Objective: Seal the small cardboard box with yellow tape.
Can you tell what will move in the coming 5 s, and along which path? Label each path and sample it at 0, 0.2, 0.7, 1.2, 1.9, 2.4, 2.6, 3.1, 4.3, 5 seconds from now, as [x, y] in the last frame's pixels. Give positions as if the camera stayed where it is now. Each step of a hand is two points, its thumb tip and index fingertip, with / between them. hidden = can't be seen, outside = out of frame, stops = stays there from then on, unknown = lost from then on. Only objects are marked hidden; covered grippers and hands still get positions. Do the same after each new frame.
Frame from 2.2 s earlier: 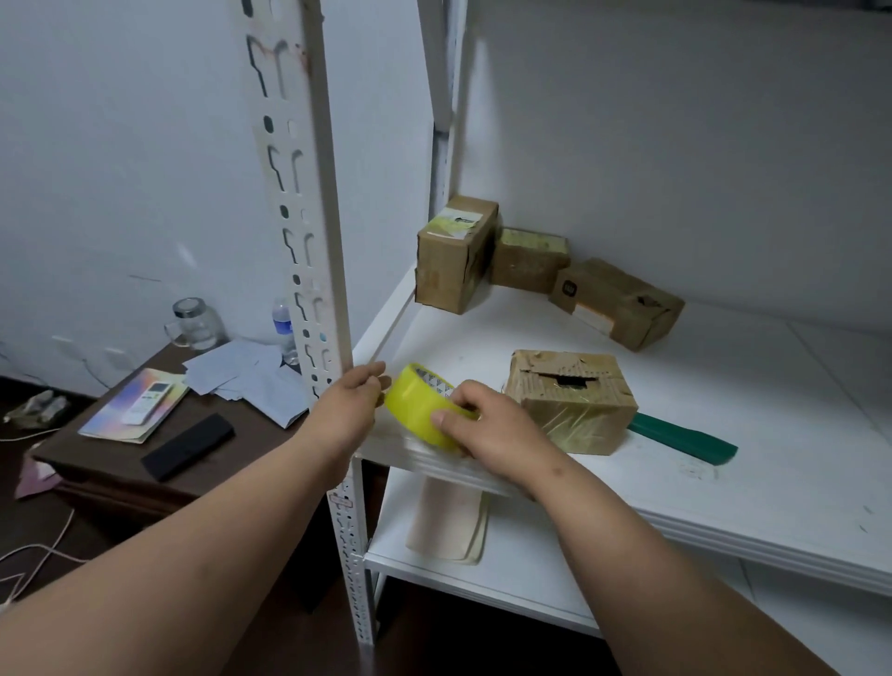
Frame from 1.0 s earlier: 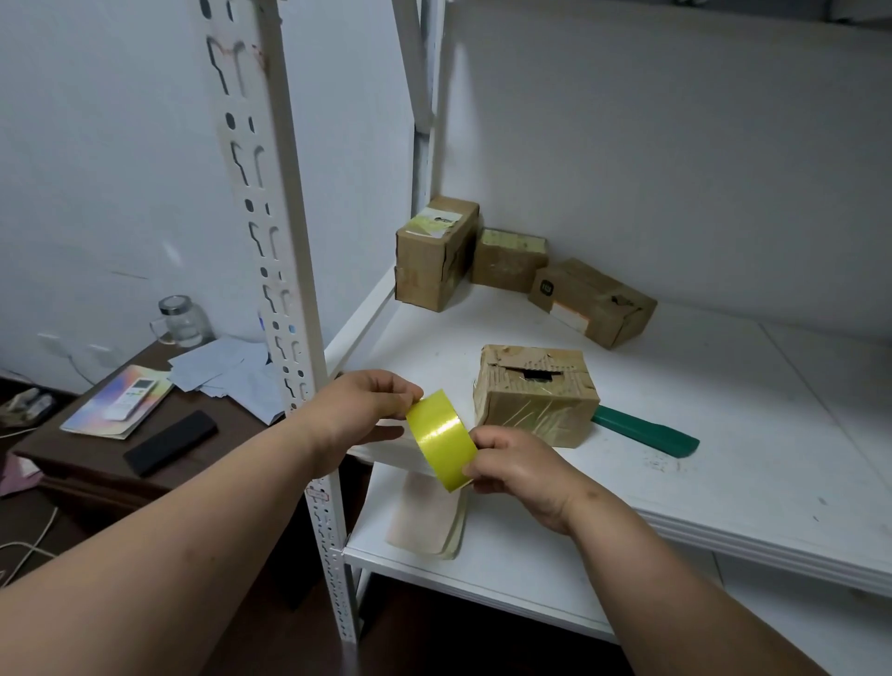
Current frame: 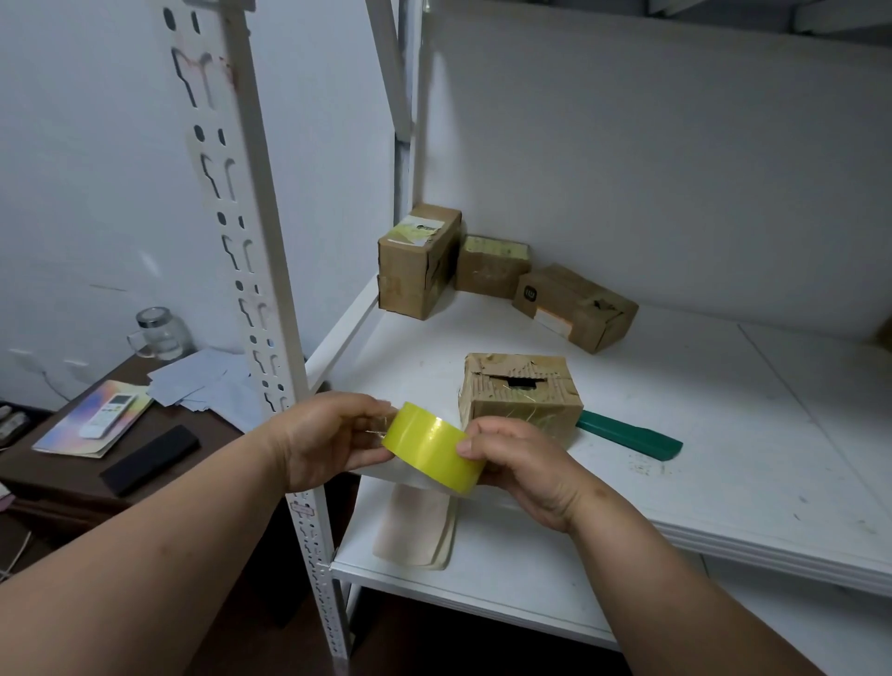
yellow tape roll: [433, 447] [432, 446] [468, 362] [555, 366] [577, 352] [549, 326] [548, 322] [546, 325] [655, 374] [639, 387]
left hand: [401, 416]/[403, 420] [393, 418]/[394, 422] [408, 335]/[414, 349] [489, 329]/[499, 342] [500, 352]/[508, 341] [478, 322]/[489, 296] [478, 322]/[490, 296] [470, 338]/[480, 315] [433, 355]/[440, 340] [435, 380]/[442, 373]
right hand: [458, 453]/[471, 462] [459, 453]/[469, 457] [500, 361]/[488, 348] [579, 363]/[563, 342] [608, 337]/[600, 300] [579, 306]/[565, 306] [589, 298]/[548, 302] [577, 278]/[542, 291] [594, 345]/[621, 348] [585, 350]/[615, 365]

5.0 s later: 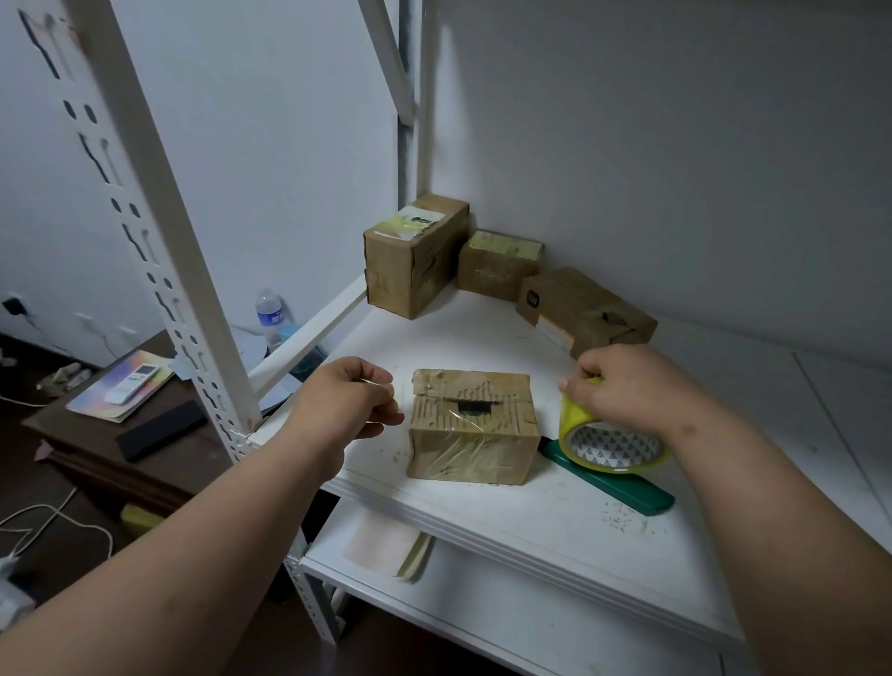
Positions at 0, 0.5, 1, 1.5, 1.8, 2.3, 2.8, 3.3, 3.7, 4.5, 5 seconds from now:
yellow tape roll: [610, 429] [599, 440] [591, 443] [497, 482] [472, 471] [522, 433] [522, 433] [522, 433] [505, 438] [471, 447] [472, 444]
small taped cardboard box with a torn slit: [474, 425] [474, 425] [473, 426] [421, 403] [426, 390] [418, 384] [417, 381] [415, 385] [408, 387] [423, 383] [428, 378]
left hand: [380, 393]/[388, 386] [399, 400]/[400, 402] [410, 426]/[419, 427] [396, 360]/[397, 362] [425, 371]/[419, 341] [433, 419]/[410, 345] [420, 407]/[430, 341] [434, 409]/[426, 340] [392, 363]/[398, 337] [397, 346]/[399, 328] [447, 417]/[404, 345]
right hand: [558, 375]/[591, 397] [543, 393]/[578, 409] [535, 396]/[561, 403] [457, 417]/[484, 427] [436, 403]/[454, 416] [415, 398]/[451, 323] [421, 423]/[432, 346] [433, 404]/[442, 345] [446, 400]/[436, 342] [440, 414]/[457, 352] [461, 442]/[478, 382]

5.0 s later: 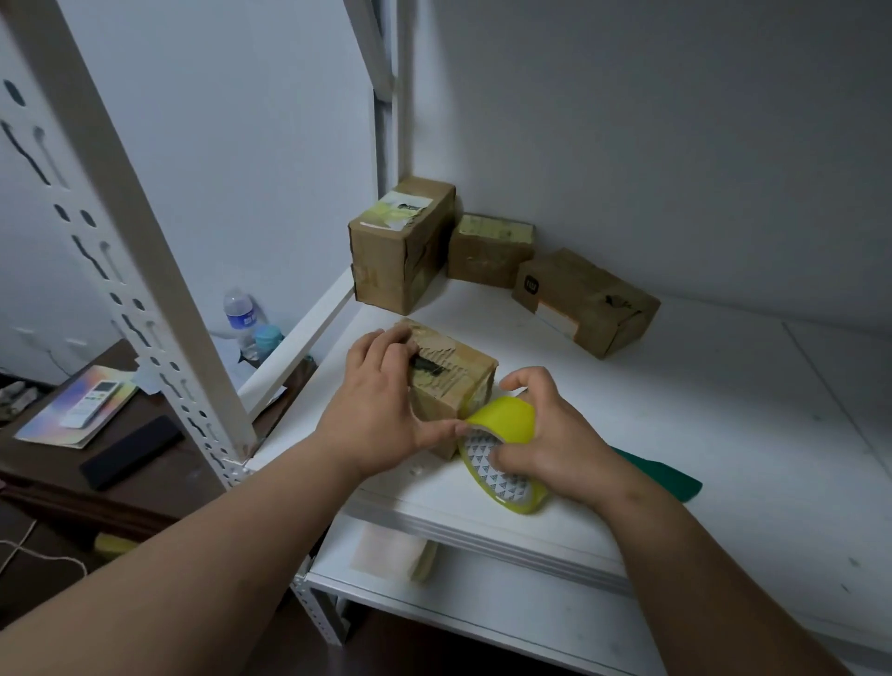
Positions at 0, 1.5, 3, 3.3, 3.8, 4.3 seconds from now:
yellow tape roll: [505, 454] [489, 346] [462, 361] [558, 436] [505, 386] [430, 322]
small taped cardboard box with a torn slit: [443, 383] [408, 378] [424, 414] [434, 393] [414, 379] [383, 386]
left hand: [473, 427]/[409, 347] [429, 386]/[396, 313] [424, 422]/[413, 349] [432, 410]/[401, 339] [426, 363]/[383, 344] [360, 332]/[383, 297]
right hand: [487, 451]/[500, 384] [485, 310]/[494, 318] [471, 367]/[487, 353] [547, 424]/[550, 388] [515, 391]/[498, 319] [456, 304]/[437, 312]

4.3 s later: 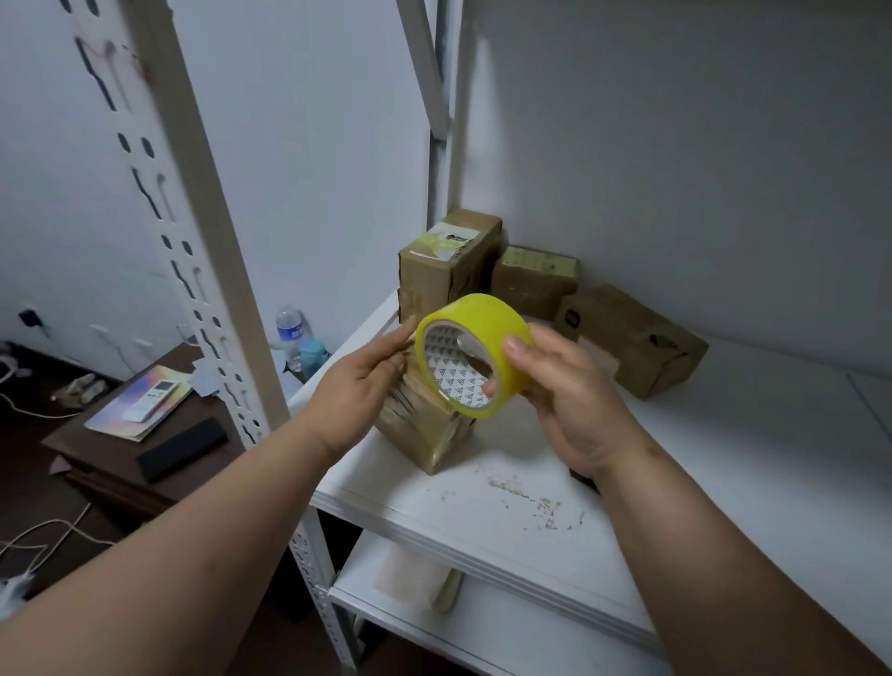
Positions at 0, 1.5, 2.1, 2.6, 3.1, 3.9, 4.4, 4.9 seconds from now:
yellow tape roll: [472, 355] [436, 370] [548, 520] [522, 509] [497, 495] [477, 454] stops
small taped cardboard box with a torn slit: [421, 411] [449, 451] [450, 436] [466, 428] [468, 388] [468, 369] [462, 357] [462, 357]
green utility knife: [585, 481] [585, 481] [585, 481] [585, 481] [585, 481] [585, 481] [635, 472] [543, 404]
left hand: [403, 357]/[427, 326] [418, 408]/[426, 380] [417, 410]/[428, 375] [479, 469]/[474, 372] [471, 394]/[466, 341] [456, 382]/[471, 330] [470, 377]/[419, 384] [467, 401]/[461, 417]
right hand: [498, 339]/[479, 345] [446, 338]/[447, 371] [529, 484]/[540, 487] [519, 471]/[508, 477] [508, 455]/[495, 483] [514, 453]/[507, 455] [630, 479]/[632, 464] [533, 401]/[522, 402]

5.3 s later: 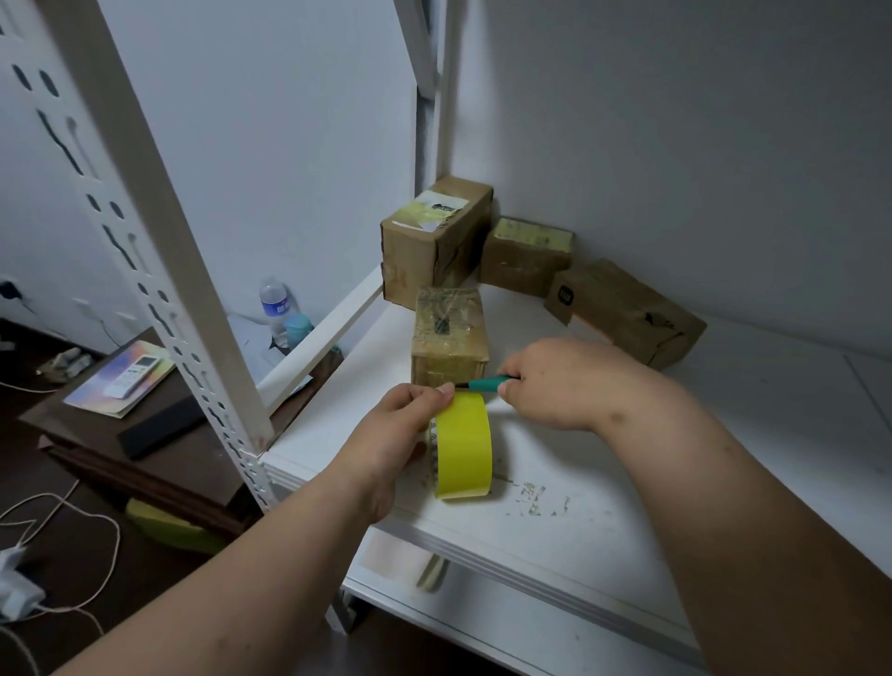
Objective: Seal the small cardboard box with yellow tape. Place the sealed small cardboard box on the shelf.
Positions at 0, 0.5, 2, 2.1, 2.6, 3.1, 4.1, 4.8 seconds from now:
yellow tape roll: [461, 445] [464, 448] [460, 466] [462, 462] [460, 467] [357, 403] [417, 393] [417, 393]
small taped cardboard box with a torn slit: [450, 339] [450, 339] [450, 339] [450, 339] [450, 339] [450, 339] [558, 357] outside
green utility knife: [492, 383] [473, 384] [591, 460] stops
left hand: [459, 385]/[446, 403] [460, 387]/[448, 406] [450, 412]/[446, 404] [450, 411]/[448, 404] [444, 409]/[435, 409] [329, 355]/[332, 363] [511, 342]/[507, 318] outside
right hand: [500, 376]/[505, 389] [487, 383]/[494, 394] [474, 381]/[475, 381] [477, 383]/[470, 382] [446, 385]/[436, 392] [402, 348]/[400, 315] [542, 391]/[607, 345] outside

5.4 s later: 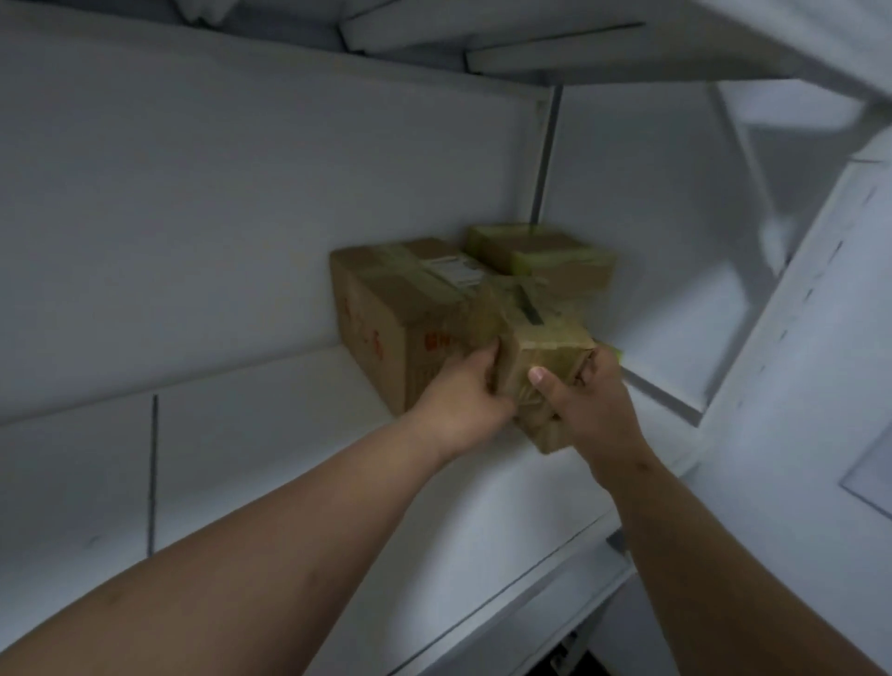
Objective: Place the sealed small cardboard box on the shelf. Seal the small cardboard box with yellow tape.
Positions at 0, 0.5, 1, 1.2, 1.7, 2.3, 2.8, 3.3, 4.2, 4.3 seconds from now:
small taped cardboard box with a torn slit: [531, 342] [567, 326] hidden hidden hidden hidden hidden hidden hidden hidden
left hand: [524, 388]/[510, 345] [533, 369]/[525, 323] outside outside unknown
right hand: [525, 366]/[554, 346] [573, 352]/[616, 311] [86, 559]/[74, 517] outside outside unknown

